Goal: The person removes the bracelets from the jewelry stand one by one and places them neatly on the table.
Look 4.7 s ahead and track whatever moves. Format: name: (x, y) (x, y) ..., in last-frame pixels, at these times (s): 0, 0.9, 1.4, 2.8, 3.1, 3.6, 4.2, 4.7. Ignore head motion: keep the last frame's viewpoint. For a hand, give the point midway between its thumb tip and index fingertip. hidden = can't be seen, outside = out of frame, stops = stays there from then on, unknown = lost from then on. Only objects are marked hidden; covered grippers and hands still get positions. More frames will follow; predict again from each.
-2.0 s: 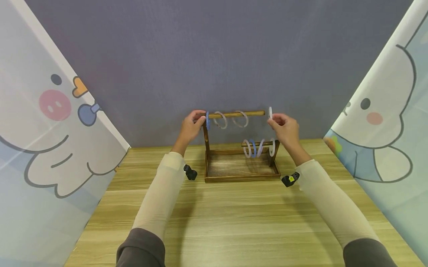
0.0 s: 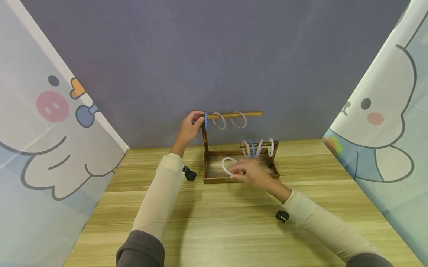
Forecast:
white bracelet: (229, 166) (221, 191) (222, 196) (224, 200) stops
right hand: (229, 178) (223, 204) (223, 209) (226, 215) (226, 214) (224, 205) (224, 181) (230, 155)

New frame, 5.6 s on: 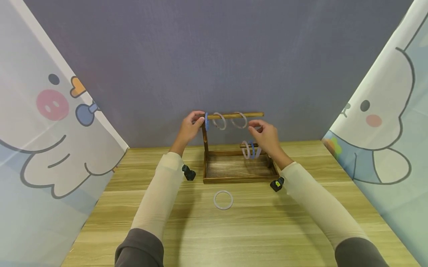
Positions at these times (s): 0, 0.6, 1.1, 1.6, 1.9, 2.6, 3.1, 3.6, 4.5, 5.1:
translucent mauve bracelet: (239, 120) (239, 120) (239, 120) (240, 120) (240, 120) (241, 116) (245, 117) (250, 116) (259, 116) (264, 117)
right hand: (249, 125) (246, 122) (242, 122) (240, 122) (239, 122) (241, 119) (245, 119) (249, 118) (259, 117) (265, 118)

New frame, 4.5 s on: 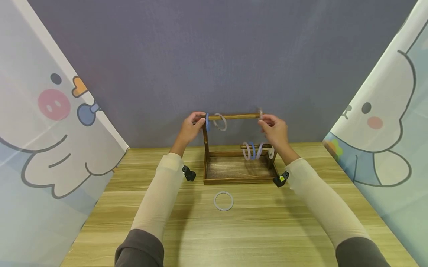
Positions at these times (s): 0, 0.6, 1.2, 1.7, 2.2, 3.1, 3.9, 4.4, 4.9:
translucent mauve bracelet: (261, 117) (265, 118) (267, 120) (267, 122) (261, 131) (246, 161) (239, 185) (240, 191) (242, 197)
right hand: (261, 118) (266, 119) (267, 122) (267, 125) (262, 138) (249, 172) (243, 197) (243, 205) (244, 211)

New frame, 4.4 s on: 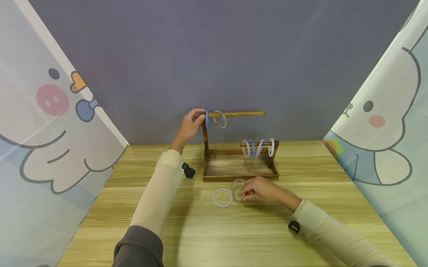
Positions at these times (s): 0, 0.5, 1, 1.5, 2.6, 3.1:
translucent mauve bracelet: (239, 189) (242, 195) (244, 196) stops
right hand: (242, 202) (243, 208) (246, 209) (248, 210) (250, 213) (249, 209)

